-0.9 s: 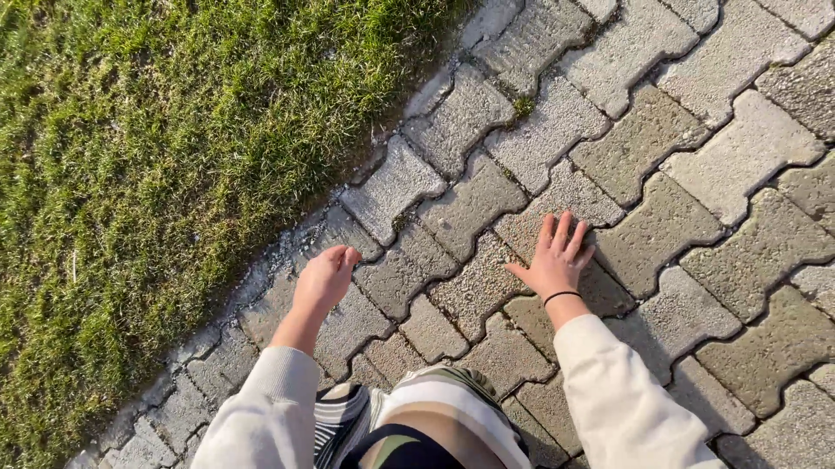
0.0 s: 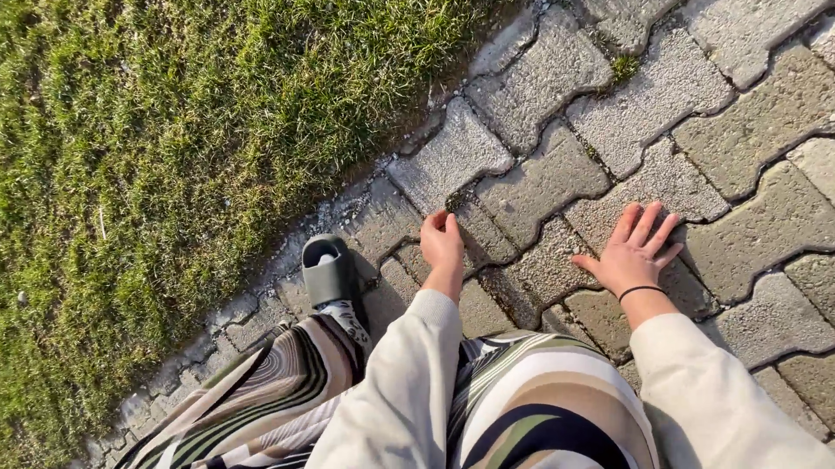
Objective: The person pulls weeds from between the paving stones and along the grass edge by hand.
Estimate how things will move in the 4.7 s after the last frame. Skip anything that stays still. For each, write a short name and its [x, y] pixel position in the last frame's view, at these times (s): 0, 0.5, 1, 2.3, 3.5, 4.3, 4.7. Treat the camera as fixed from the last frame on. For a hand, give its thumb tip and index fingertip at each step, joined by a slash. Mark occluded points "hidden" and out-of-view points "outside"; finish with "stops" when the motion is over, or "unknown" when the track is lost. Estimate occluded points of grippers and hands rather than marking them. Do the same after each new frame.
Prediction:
small green weed tuft: [447, 208] [453, 202] [446, 206] [452, 194] [456, 193] [453, 194] [456, 185]
left hand: [451, 217]/[445, 215] [456, 208]/[454, 207] [443, 217]/[452, 213] [452, 196]/[455, 212] [458, 195]/[458, 209] [456, 197]/[455, 216] [456, 186]/[458, 206]

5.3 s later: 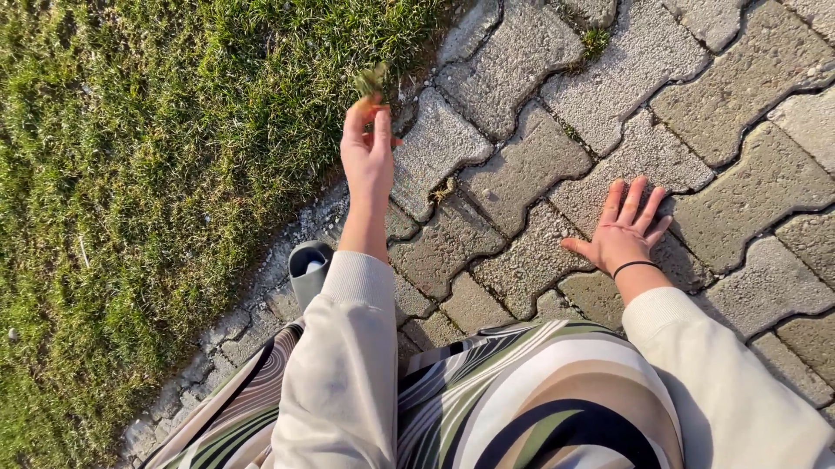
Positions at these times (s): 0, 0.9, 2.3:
left hand: [382, 113]/[380, 96] [436, 195]/[430, 206] [448, 57]/[439, 26]

